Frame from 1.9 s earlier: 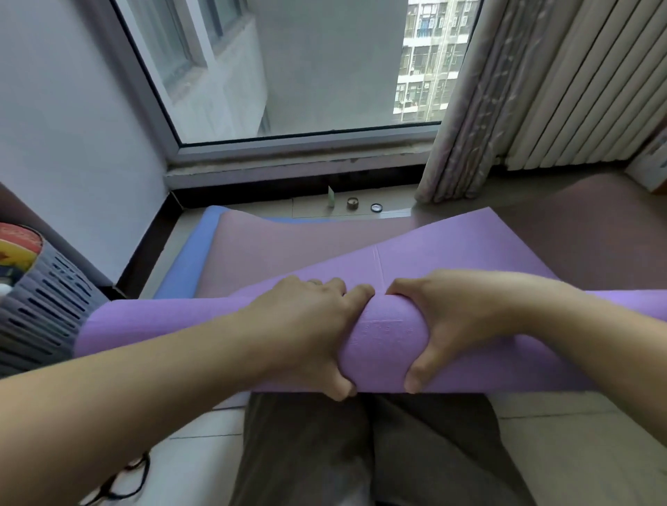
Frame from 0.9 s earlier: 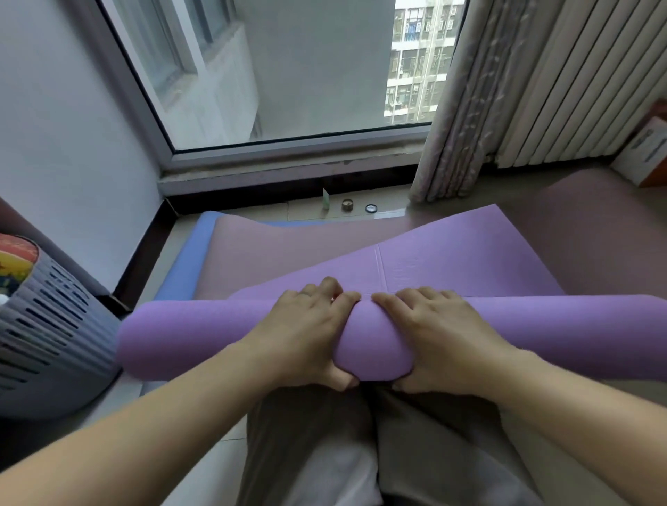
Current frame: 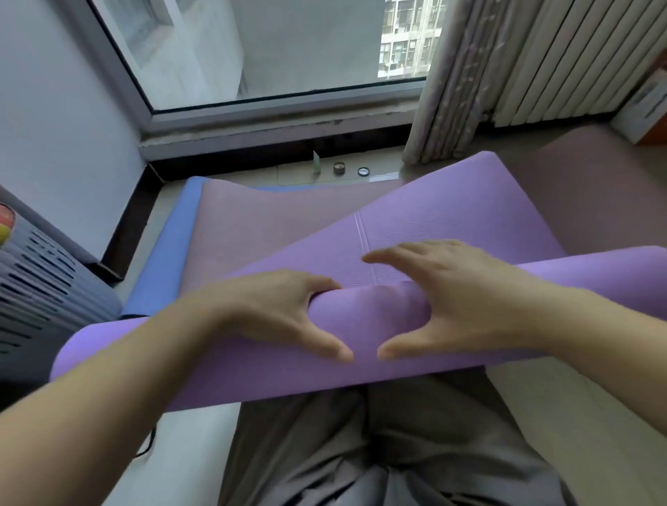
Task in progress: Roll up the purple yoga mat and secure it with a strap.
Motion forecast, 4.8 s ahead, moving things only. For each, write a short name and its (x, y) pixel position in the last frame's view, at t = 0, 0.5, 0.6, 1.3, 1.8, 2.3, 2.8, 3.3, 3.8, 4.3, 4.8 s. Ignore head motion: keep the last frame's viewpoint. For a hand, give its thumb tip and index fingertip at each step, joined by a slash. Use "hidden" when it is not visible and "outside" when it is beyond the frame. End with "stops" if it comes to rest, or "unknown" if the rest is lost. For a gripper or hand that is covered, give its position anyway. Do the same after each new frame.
purple yoga mat: (365, 329) (364, 298) (361, 294) (357, 341) (363, 310) (366, 288) (380, 308) (356, 321) (350, 297) (358, 320) (357, 310)
left hand: (351, 352)/(353, 297) (350, 355)/(345, 264) (347, 347)/(345, 258) (338, 371)/(365, 295) (352, 358)/(364, 252) (356, 333)/(364, 238) (371, 350)/(388, 245) (349, 343)/(359, 278) (314, 381)/(307, 271) (338, 363)/(351, 246) (329, 336)/(336, 254)
right hand: (378, 364)/(356, 254) (383, 340)/(357, 253) (378, 337)/(356, 239) (377, 395)/(347, 301) (371, 327)/(352, 254) (379, 331)/(362, 247) (408, 355)/(364, 266) (380, 380)/(344, 265) (375, 335)/(339, 246) (402, 362)/(353, 277) (383, 374)/(348, 255)

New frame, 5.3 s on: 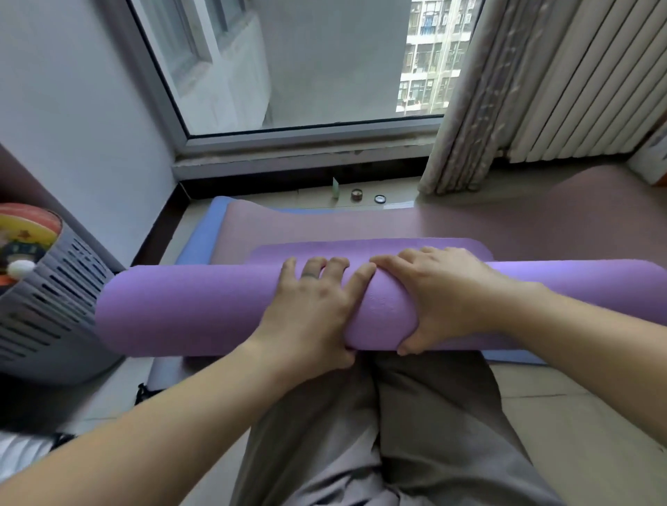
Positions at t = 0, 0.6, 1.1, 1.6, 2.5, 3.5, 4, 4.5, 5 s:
purple yoga mat: (377, 308) (387, 336) (383, 298) (386, 286) (380, 314) (383, 327) (372, 331) (362, 294) (362, 260)
left hand: (357, 342)/(373, 249) (361, 392)/(380, 291) (365, 328)/(375, 242) (371, 325)/(384, 228) (366, 317)/(366, 241) (381, 374)/(377, 256) (367, 349)/(371, 281) (341, 247)/(349, 223) (390, 262)/(365, 218)
right hand: (395, 352)/(367, 257) (398, 398)/(369, 294) (395, 353)/(372, 265) (395, 333)/(385, 247) (396, 372)/(369, 275) (399, 380)/(375, 272) (381, 378)/(353, 279) (381, 309)/(372, 265) (496, 285)/(513, 280)

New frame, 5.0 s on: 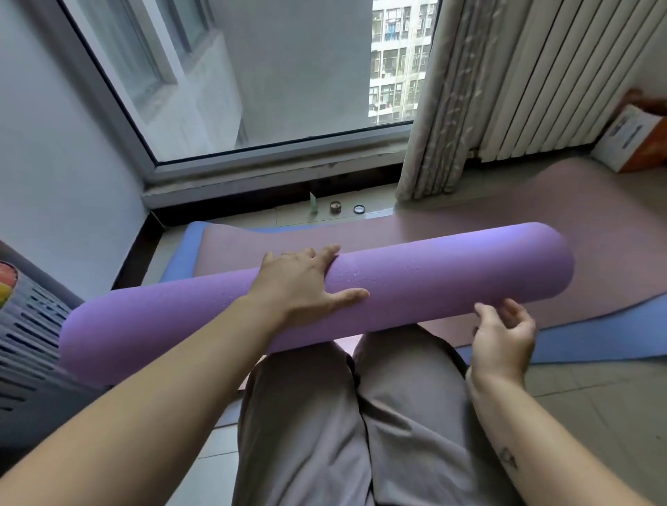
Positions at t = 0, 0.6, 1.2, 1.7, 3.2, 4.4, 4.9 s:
purple yoga mat: (339, 292) (339, 222) (344, 237) (332, 244) (306, 261) (305, 265) (295, 283)
left hand: (367, 293)/(338, 245) (316, 250)/(324, 170) (306, 213)/(317, 215) (294, 170)/(299, 161) (293, 212)/(304, 184) (287, 200)/(290, 197) (266, 230)/(277, 213)
right hand: (478, 304)/(495, 296) (378, 195)/(376, 197) (334, 272)/(365, 225) (372, 194)/(366, 208) (327, 157)/(307, 170) (314, 201)/(299, 194) (324, 216)/(324, 205)

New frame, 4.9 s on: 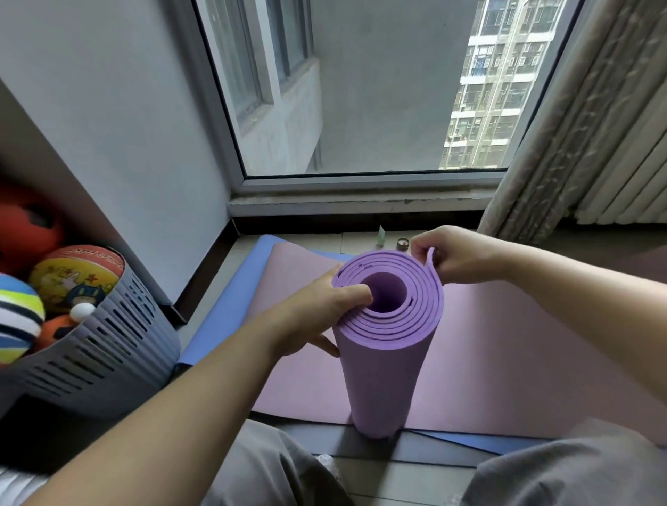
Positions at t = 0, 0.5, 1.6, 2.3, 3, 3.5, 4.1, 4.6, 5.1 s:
purple yoga mat: (384, 353) (387, 357) (387, 228) (394, 219) (358, 206) (361, 231) (410, 157) (400, 198) (335, 294)
left hand: (372, 300)/(379, 276) (374, 316)/(379, 287) (406, 199)/(402, 169) (413, 184)/(408, 180) (411, 197)/(404, 190) (428, 225)/(421, 220) (436, 119)/(429, 120) (363, 179)/(358, 177) (260, 300)/(258, 292)
right hand: (421, 282)/(425, 273) (399, 286)/(404, 278) (405, 190)/(392, 166) (413, 198)/(407, 185) (406, 210)/(403, 203) (425, 238)/(420, 237) (434, 129)/(436, 134) (360, 170)/(355, 161) (268, 290)/(266, 294)

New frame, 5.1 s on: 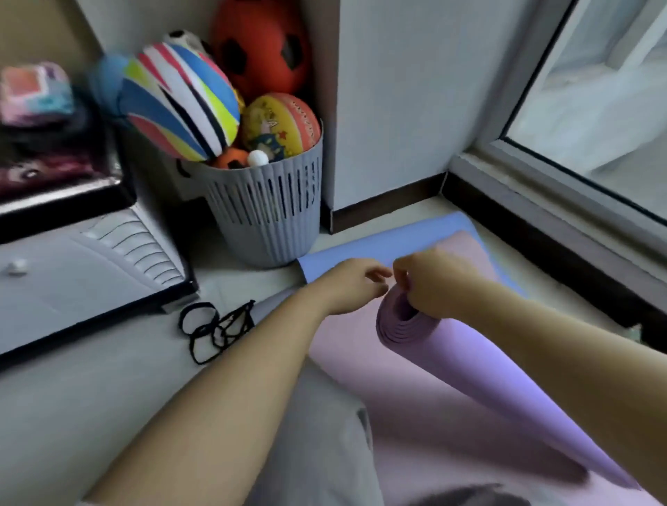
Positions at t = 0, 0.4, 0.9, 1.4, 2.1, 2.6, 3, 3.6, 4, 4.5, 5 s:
purple yoga mat: (490, 381) (381, 383) (358, 376) (403, 327) outside outside outside outside (627, 240) (639, 233) (615, 248)
black elastic loop strap: (198, 318) (198, 318) (195, 319) (276, 266) outside outside outside outside outside outside outside
left hand: (389, 285)/(397, 274) (218, 362)/(216, 352) (215, 345)/(212, 336) (267, 270)/(287, 262) outside outside outside outside outside outside outside
right hand: (409, 285)/(402, 286) (317, 328)/(320, 319) (296, 347)/(300, 340) (335, 275)/(338, 276) outside outside outside outside outside (596, 282)/(632, 262) outside

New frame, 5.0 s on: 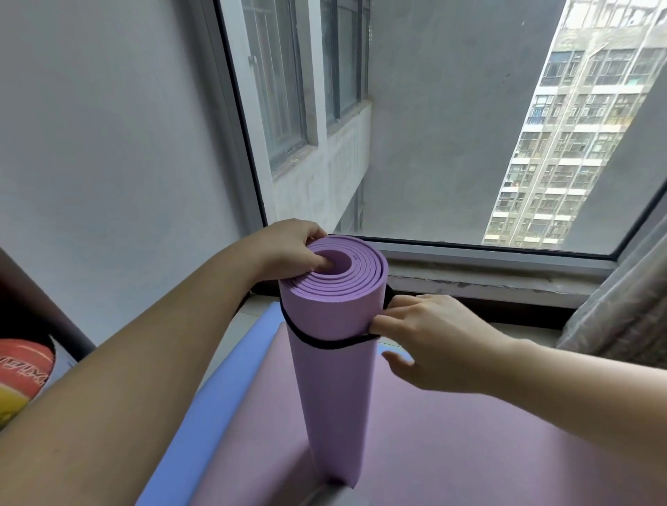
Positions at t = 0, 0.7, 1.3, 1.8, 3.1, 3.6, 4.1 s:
purple yoga mat: (333, 360) (335, 361) (333, 365) (326, 366) (336, 345) stops
black elastic loop strap: (333, 342) (335, 342) (334, 351) (325, 344) (348, 367) (341, 375) (349, 374)
left hand: (341, 263)/(332, 248) (339, 260)/(334, 246) (339, 273)/(333, 255) (285, 282)/(312, 280) (321, 380)/(344, 356) (317, 384)/(313, 384) (324, 385)/(334, 375)
right hand: (390, 367)/(385, 349) (374, 348)/(376, 350) (405, 314)/(371, 309) (365, 333)/(361, 330) (367, 367)/(361, 355) (369, 359)/(355, 359) (365, 365)/(361, 365)

